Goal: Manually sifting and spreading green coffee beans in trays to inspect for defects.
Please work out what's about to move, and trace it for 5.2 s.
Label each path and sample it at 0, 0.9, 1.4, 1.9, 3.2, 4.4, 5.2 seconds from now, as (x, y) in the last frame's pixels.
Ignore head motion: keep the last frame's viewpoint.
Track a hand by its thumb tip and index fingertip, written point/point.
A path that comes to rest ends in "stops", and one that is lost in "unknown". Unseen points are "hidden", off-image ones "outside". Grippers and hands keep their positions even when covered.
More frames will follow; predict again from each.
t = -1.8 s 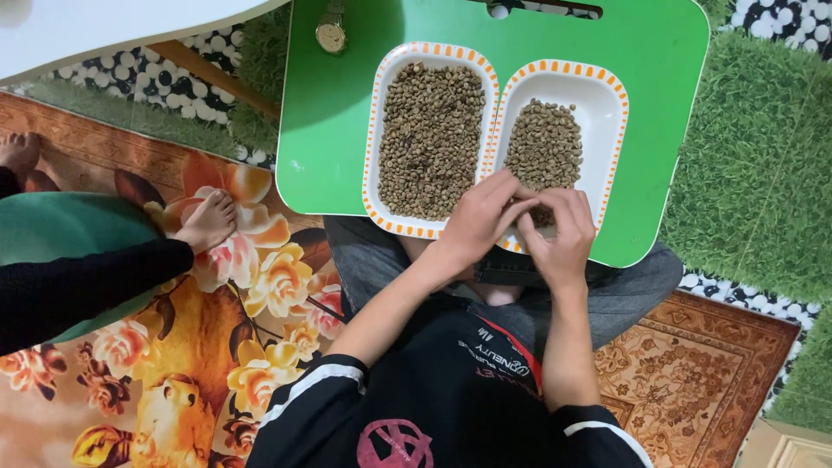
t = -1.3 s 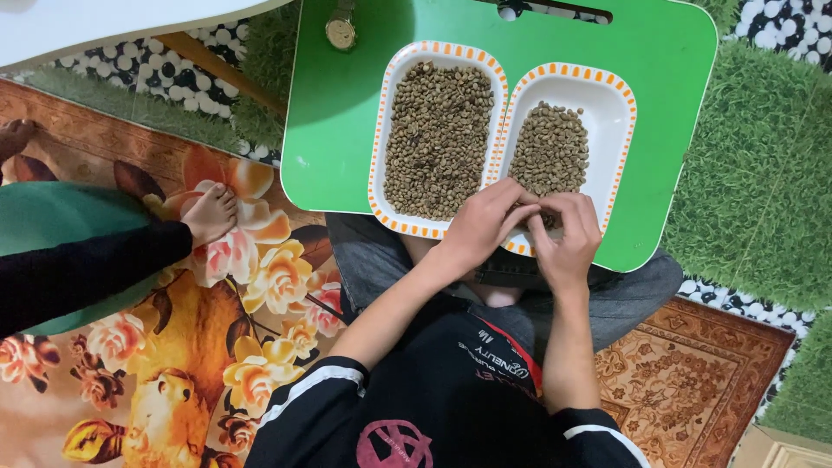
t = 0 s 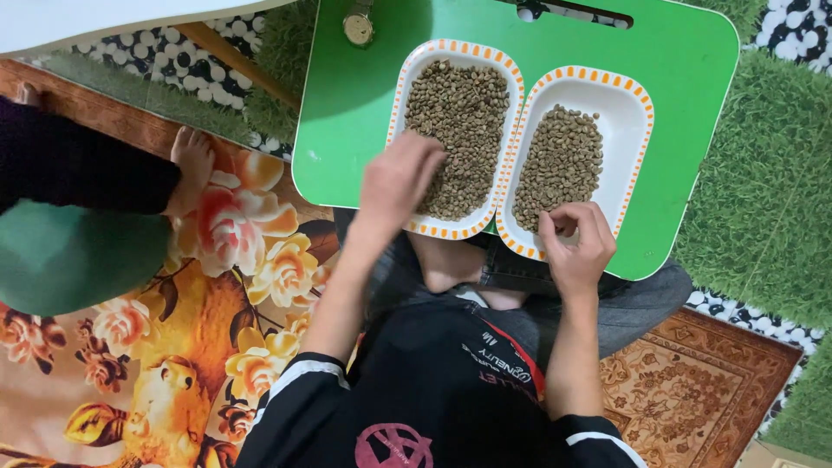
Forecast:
green coffee bean: hidden (416, 121) (422, 120) (506, 183) (532, 218) hidden hidden
left hand: (440, 155)/(440, 152) (420, 129)/(414, 126) (419, 126)/(414, 120) (504, 190)/(509, 181) (527, 220)/(530, 218) (407, 160)/(410, 154) (450, 173)/(443, 173)

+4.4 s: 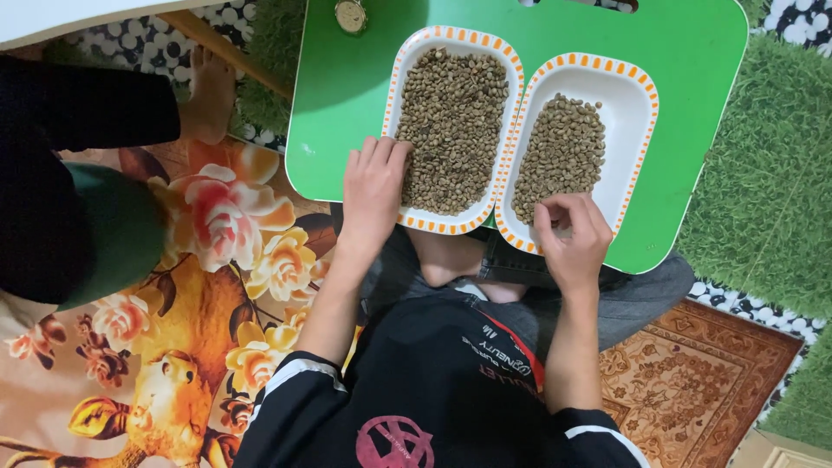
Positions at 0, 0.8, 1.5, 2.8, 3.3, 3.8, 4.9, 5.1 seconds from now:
green coffee bean: hidden (445, 173) (536, 204) hidden hidden hidden hidden hidden
left hand: (407, 156)/(409, 149) (451, 169)/(444, 169) (538, 201)/(530, 201) (518, 182)/(511, 174) (442, 126)/(436, 120) (440, 130)/(435, 127) (543, 203)/(524, 200) (541, 205)/(528, 202)

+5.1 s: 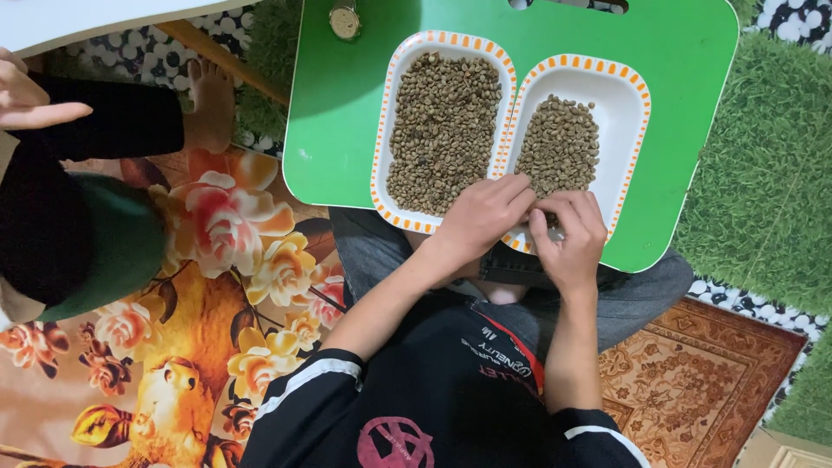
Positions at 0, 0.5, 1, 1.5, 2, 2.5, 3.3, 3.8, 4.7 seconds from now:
left hand: (534, 205)/(521, 202) (462, 145)/(456, 145) (437, 135)/(432, 132) (493, 180)/(490, 180) (537, 200)/(523, 201) (439, 134)/(440, 126) (446, 132)/(448, 126) (505, 180)/(511, 182) (489, 253)/(490, 251)
right hand: (535, 207)/(535, 210) (537, 202)/(539, 205) (536, 201)/(541, 205) (538, 202)/(536, 205) (541, 203)/(538, 207) (539, 202)/(542, 205) (541, 200)/(543, 204) (538, 200)/(538, 203) (554, 188)/(563, 211)

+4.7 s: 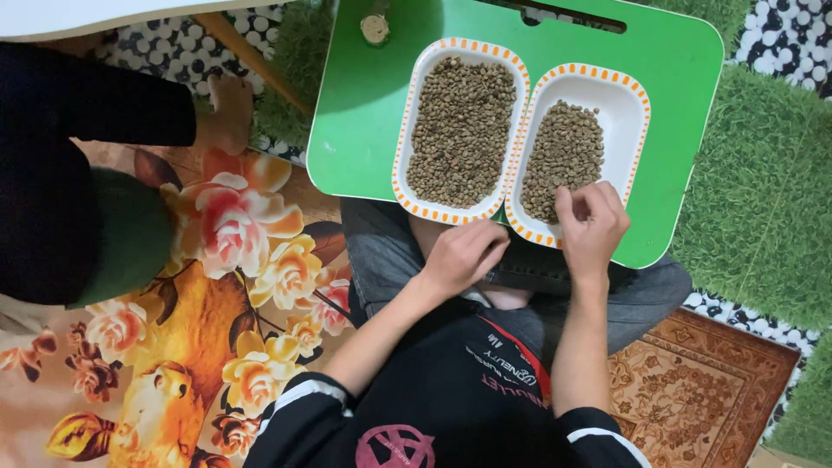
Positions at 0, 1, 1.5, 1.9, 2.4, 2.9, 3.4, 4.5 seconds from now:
left hand: (505, 240)/(506, 239) (457, 274)/(452, 272) (472, 269)/(468, 265) (473, 273)/(468, 267) (477, 275)/(467, 268) (478, 275)/(473, 267) (475, 275)/(462, 269) (459, 266)/(454, 268)
right hand: (561, 186)/(569, 208) (523, 303)/(534, 306) (533, 301)/(533, 302) (534, 311)/(533, 311) (553, 344)/(550, 343) (546, 358)/(540, 356) (525, 307)/(519, 308) (515, 252)/(514, 257)

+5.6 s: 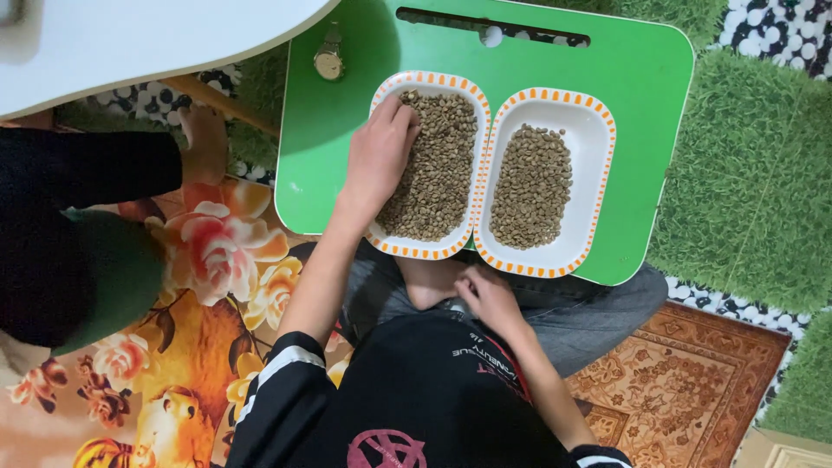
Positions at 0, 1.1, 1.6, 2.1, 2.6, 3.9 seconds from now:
left hand: (416, 131)/(411, 128) (427, 149)/(430, 145) (431, 134)/(431, 123) (426, 133)/(426, 128) (424, 141)/(427, 136) (508, 221)/(516, 211)
right hand: (457, 285)/(461, 281) (518, 222)/(519, 225) (513, 219)/(513, 223) stops

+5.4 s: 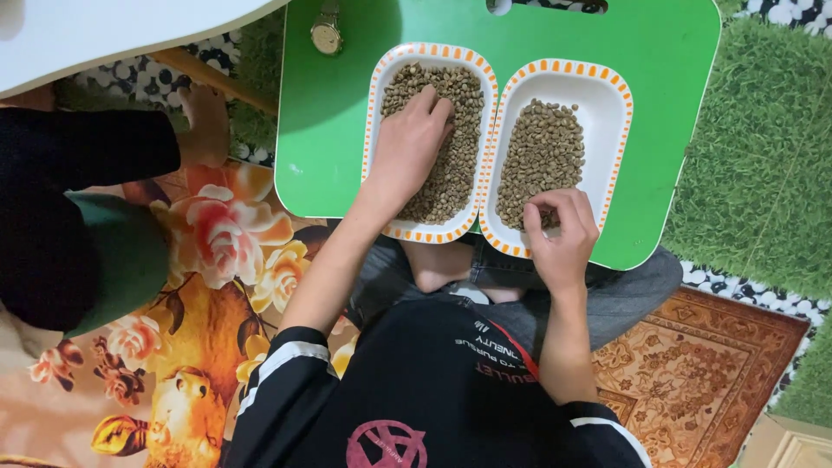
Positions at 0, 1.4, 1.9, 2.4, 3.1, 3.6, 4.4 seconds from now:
left hand: (449, 122)/(443, 118) (518, 196)/(514, 204) (404, 126)/(404, 114) (421, 129)/(435, 129) (514, 196)/(523, 202) (458, 156)/(456, 154) (449, 133)/(453, 137)

